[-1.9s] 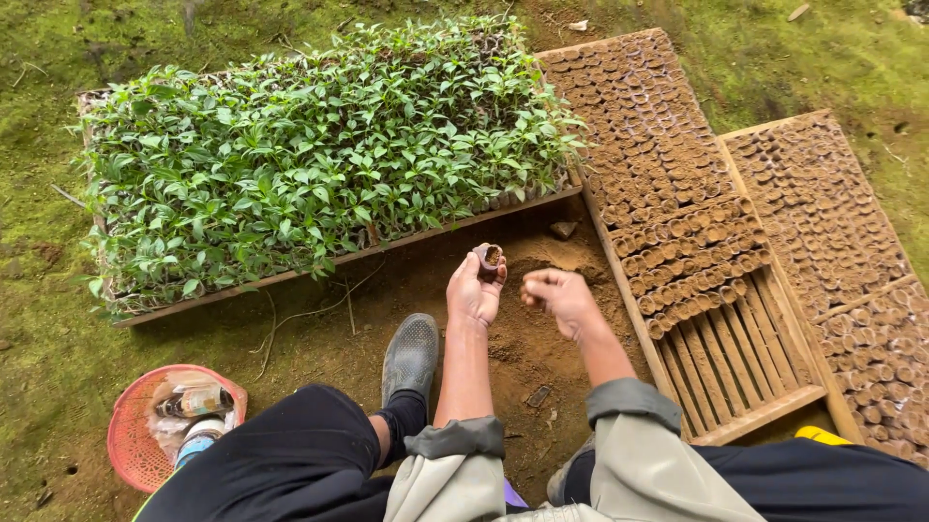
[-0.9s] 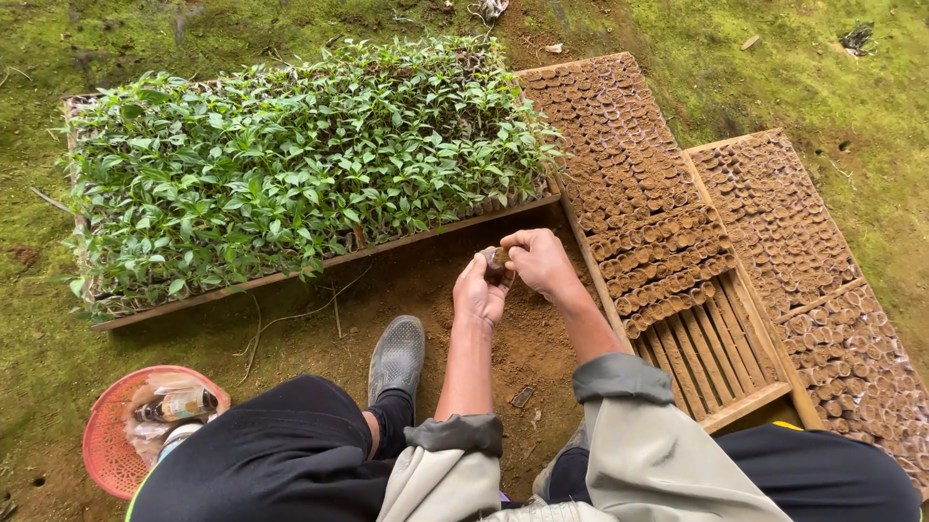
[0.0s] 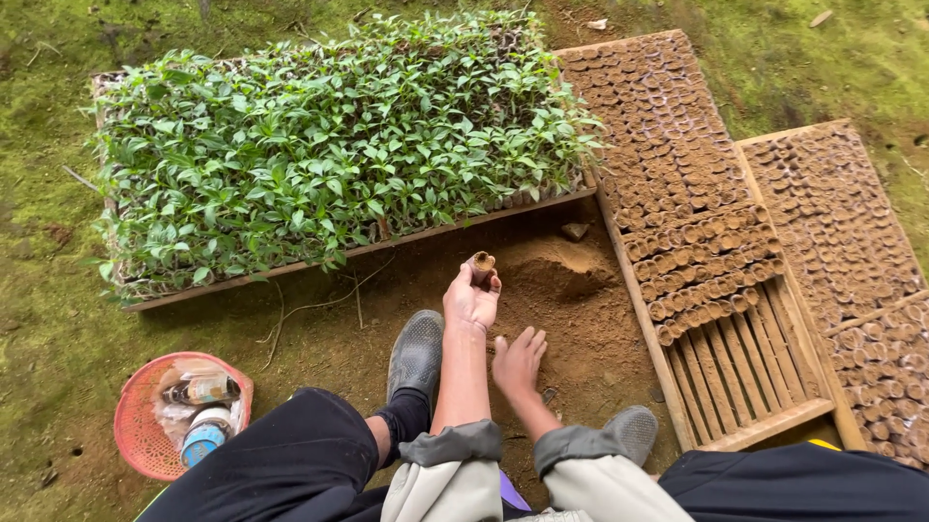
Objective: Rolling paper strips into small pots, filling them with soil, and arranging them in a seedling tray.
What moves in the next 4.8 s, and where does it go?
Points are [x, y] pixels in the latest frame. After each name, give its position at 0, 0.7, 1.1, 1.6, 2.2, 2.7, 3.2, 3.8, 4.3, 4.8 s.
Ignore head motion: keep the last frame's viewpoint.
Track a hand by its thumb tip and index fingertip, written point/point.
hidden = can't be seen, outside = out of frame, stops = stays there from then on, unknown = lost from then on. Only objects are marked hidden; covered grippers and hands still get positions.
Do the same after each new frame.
small soil-filled pot: [482, 268] [482, 262] [504, 264] [513, 264] [533, 266] [592, 301] [736, 325] [770, 293] [781, 291] [781, 291]
left hand: [460, 262]/[473, 263] [461, 255]/[475, 246] [481, 251]/[494, 243] [491, 251]/[505, 244] [509, 254]/[528, 251] [568, 276]/[583, 289] [672, 331]/[643, 320] [672, 318]/[630, 297] [655, 302]/[622, 284] [566, 261]/[565, 272]
right hand: [496, 339]/[530, 327] [500, 335]/[496, 325] [524, 255]/[519, 243] [529, 246]/[529, 236] [538, 258]/[546, 255] [618, 295]/[618, 289] [727, 327]/[727, 319] [762, 295]/[755, 290] [771, 294]/[780, 289] [585, 237]/[584, 235]

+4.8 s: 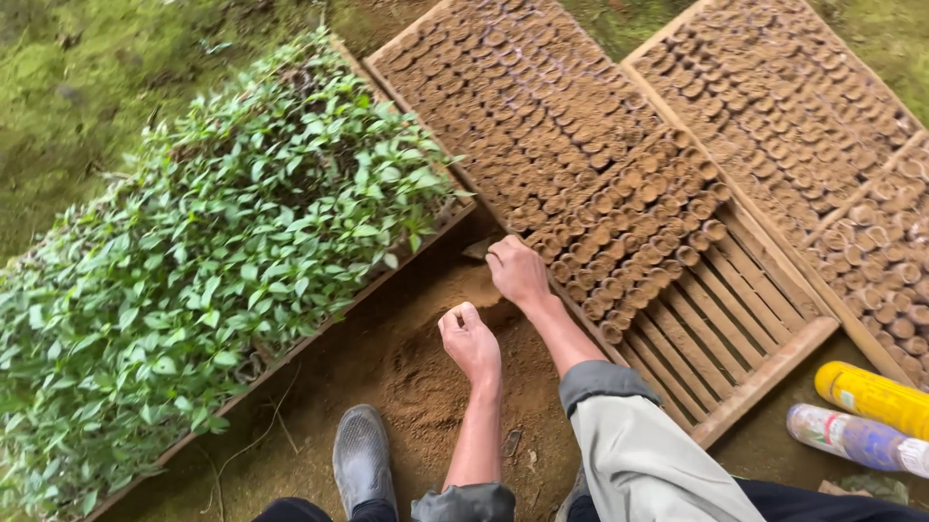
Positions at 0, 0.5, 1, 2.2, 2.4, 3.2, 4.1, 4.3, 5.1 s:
bunch of translucent white pot sleeves: hidden hidden hidden [502, 323] [497, 329] [486, 337] [498, 343] [494, 343] [492, 363]
single translucent pot sleeve: hidden hidden hidden hidden hidden [533, 299] [565, 305] stops
left hand: [469, 307]/[475, 317] [450, 316]/[449, 319] [449, 322]/[449, 322] [505, 323]/[497, 316] [495, 331]/[498, 330] [482, 338]/[496, 347] [489, 345]/[492, 349] [487, 342]/[489, 348] [483, 347]/[494, 364]
right hand: [489, 259]/[490, 255] [497, 251]/[490, 239] [490, 256]/[495, 253] [515, 318]/[514, 309] [516, 321]/[516, 310] [541, 312]/[547, 310] [519, 330]/[523, 325] [511, 338]/[510, 332] [496, 352]/[493, 353]

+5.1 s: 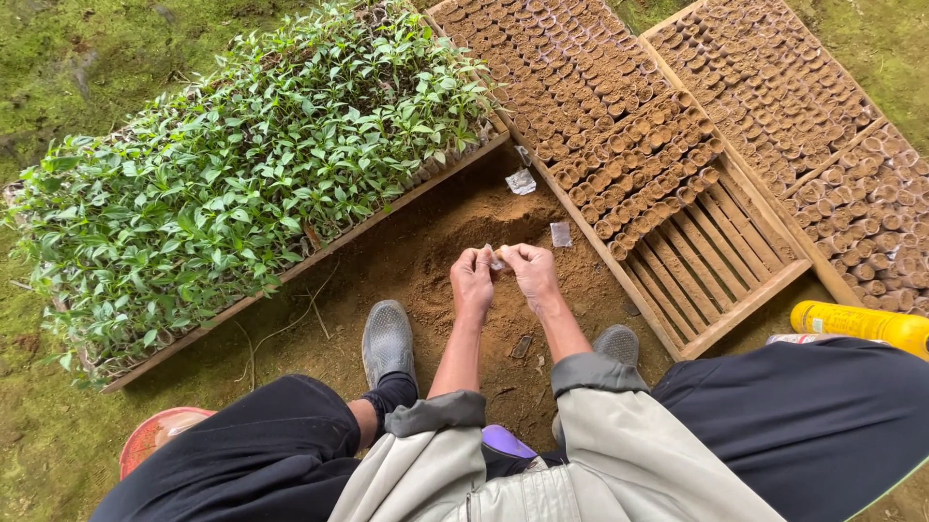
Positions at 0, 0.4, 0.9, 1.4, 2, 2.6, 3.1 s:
bunch of translucent white pot sleeves: [495, 260] [493, 261] [488, 261] [486, 264] [487, 262] [477, 268] [477, 268]
left hand: [488, 246]/[496, 262] [481, 248]/[492, 265] [480, 251]/[487, 267] [488, 258]/[493, 270] [485, 264]/[487, 274] [464, 261]/[467, 263] [468, 268]/[471, 269]
right hand: [499, 248]/[497, 249] [492, 255]/[491, 253] [490, 253]/[494, 246] [486, 260]/[485, 256] [494, 268]/[488, 268] [483, 268]/[482, 267] [485, 268]/[481, 264]

